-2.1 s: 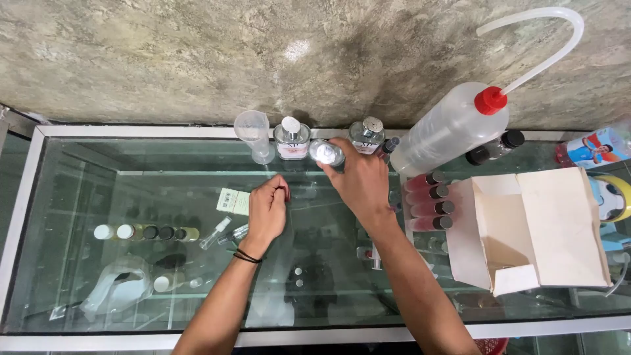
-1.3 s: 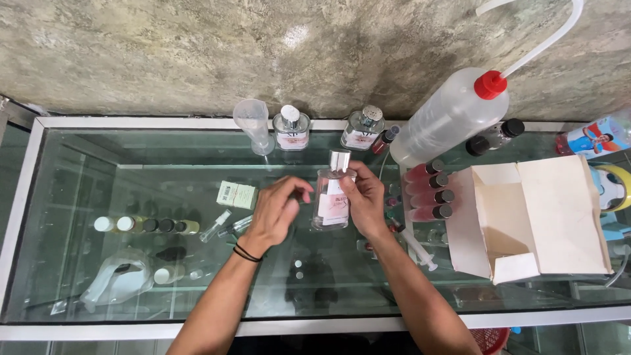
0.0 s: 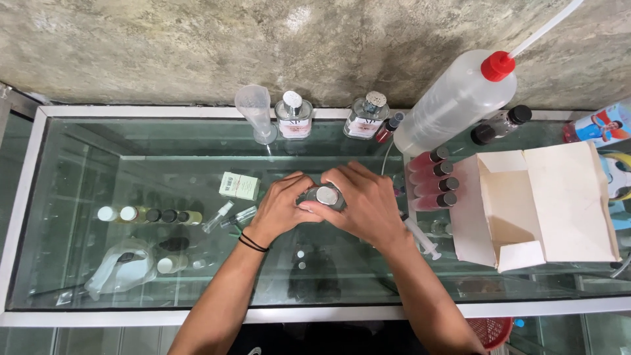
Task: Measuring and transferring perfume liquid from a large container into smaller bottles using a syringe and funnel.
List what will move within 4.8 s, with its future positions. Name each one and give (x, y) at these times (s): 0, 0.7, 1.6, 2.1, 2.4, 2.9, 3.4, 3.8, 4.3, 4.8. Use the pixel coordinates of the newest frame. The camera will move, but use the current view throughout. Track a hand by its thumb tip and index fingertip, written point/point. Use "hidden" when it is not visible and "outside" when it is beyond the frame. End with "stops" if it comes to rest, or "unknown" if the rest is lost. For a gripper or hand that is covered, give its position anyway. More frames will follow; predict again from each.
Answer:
clear glass perfume bottle: (321, 200) (311, 201) (313, 203) (309, 203) (310, 202) (321, 200) stops
silver spray cap with dip tube: (326, 195) (319, 197) (322, 198) (329, 197) (334, 196) (342, 195) (370, 172) (335, 161) (330, 163) (322, 141)
right hand: (304, 202)/(326, 185) (306, 220)/(322, 180) (328, 225)/(306, 189) (318, 205)/(323, 195) (329, 215)/(314, 191) (343, 207)/(336, 189) (360, 182)/(369, 158) (330, 170)/(334, 156) (329, 175)/(331, 151) (322, 148)/(327, 138)

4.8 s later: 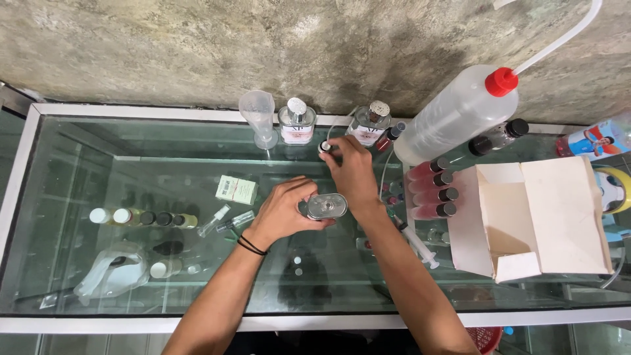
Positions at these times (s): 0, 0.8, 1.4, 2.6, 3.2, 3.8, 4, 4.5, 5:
silver spray cap with dip tube: (325, 148) (323, 135) stops
large plastic syringe with tube: (378, 238) (378, 238) (387, 231) (430, 169) (468, 187) (425, 205) (389, 199) (323, 183) (320, 195)
left hand: (331, 220)/(310, 205) (331, 223)/(311, 204) (334, 233)/(302, 209) (331, 250)/(298, 218) (334, 253)/(297, 212) stops
right hand: (324, 155)/(329, 145) (361, 183)/(379, 174) (383, 234)/(373, 231) (470, 157)/(431, 150) (494, 178)/(483, 163) (445, 204)/(436, 184) (409, 182)/(385, 179) (360, 157)/(349, 150) (343, 168)/(353, 155)

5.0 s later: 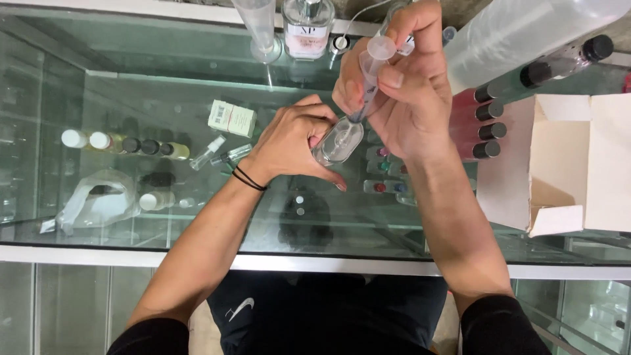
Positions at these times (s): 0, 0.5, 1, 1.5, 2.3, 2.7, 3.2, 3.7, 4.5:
large plastic syringe with tube: (372, 71) (375, 77) (357, 90) (359, 93) (363, 101) (367, 98) (368, 95) (374, 74) (382, 57)
right hand: (380, 71)/(397, 50) (387, 81)/(394, 58) (367, 92)/(372, 76) (368, 97)/(375, 77) (369, 106)/(381, 77) (375, 102)/(383, 78) (375, 101)/(387, 74) (383, 79)/(397, 53) (393, 58)/(391, 40)

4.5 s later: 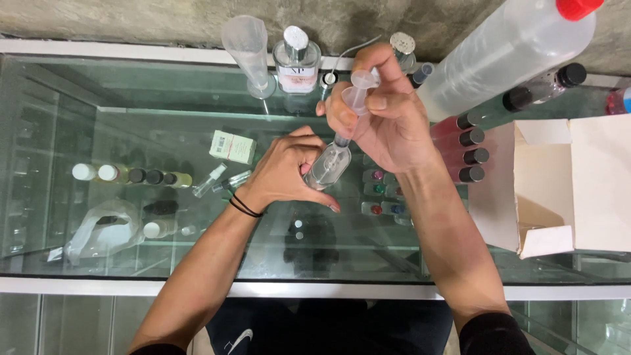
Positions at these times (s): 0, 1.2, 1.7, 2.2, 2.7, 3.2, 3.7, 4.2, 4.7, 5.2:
large plastic syringe with tube: (355, 102) (353, 105) (350, 111) (352, 111) (353, 111) (352, 115) (352, 112) (343, 122) (372, 107) (371, 100)
right hand: (365, 102)/(362, 87) (364, 107)/(367, 74) (363, 111)/(364, 78) (365, 113)/(365, 75) (366, 112)/(369, 70) (364, 121)/(370, 73) (366, 119)/(367, 45) (328, 147)/(318, 97) (366, 135)/(347, 112) (363, 120)/(357, 98)

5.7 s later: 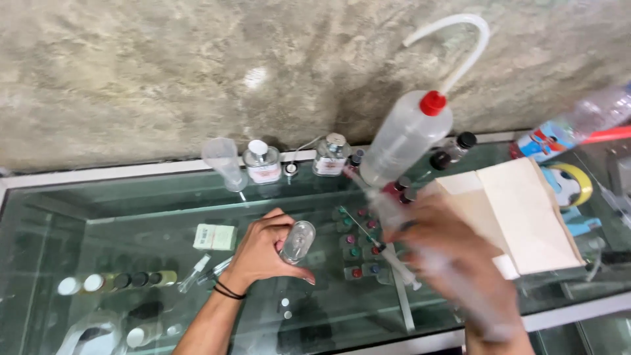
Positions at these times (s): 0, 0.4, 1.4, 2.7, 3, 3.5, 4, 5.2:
clear glass perfume bottle: (297, 243) (298, 242) (298, 244) (277, 216) (277, 216) (282, 222) (282, 220) (289, 233)
silver spray cap with dip tube: (291, 170) (291, 170) (291, 170) (292, 173) (308, 186) (355, 184) (357, 182) (294, 221)
large plastic syringe with tube: (439, 264) (364, 284) stops
left hand: (316, 284)/(272, 247) (318, 282)/(276, 250) (317, 269)/(283, 253) (285, 229)/(271, 230) (285, 229)/(270, 232) (288, 231)/(265, 238) (289, 231)/(266, 237) (300, 233)/(275, 240)
right hand: (416, 266)/(407, 244) (389, 265)/(359, 270) (383, 260)/(355, 249) (288, 184)/(293, 166) (297, 194)/(312, 180) (336, 184)/(351, 176) (345, 182)/(350, 179) (300, 232)/(287, 210)

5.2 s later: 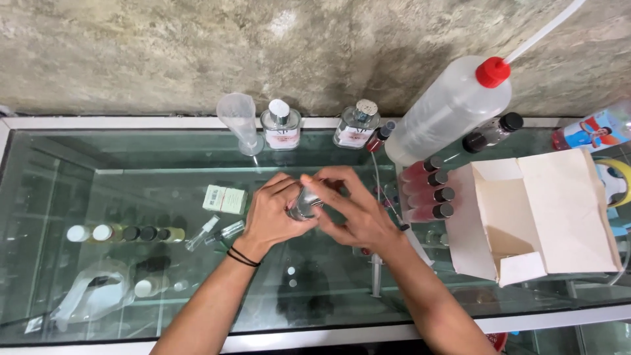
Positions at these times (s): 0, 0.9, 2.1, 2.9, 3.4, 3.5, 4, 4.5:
left hand: (315, 207)/(288, 211) (319, 207)/(291, 209) (316, 206)/(298, 204) (314, 205)/(298, 202) (314, 205)/(298, 204) (316, 205)/(298, 203) (316, 208)/(299, 204) (315, 208)/(302, 196)
right hand: (317, 207)/(307, 181) (316, 200)/(310, 192) (309, 209)/(307, 189) (307, 213)/(302, 185) (318, 190)/(302, 184) (318, 190)/(307, 172) (311, 194)/(308, 168) (300, 212)/(306, 173)

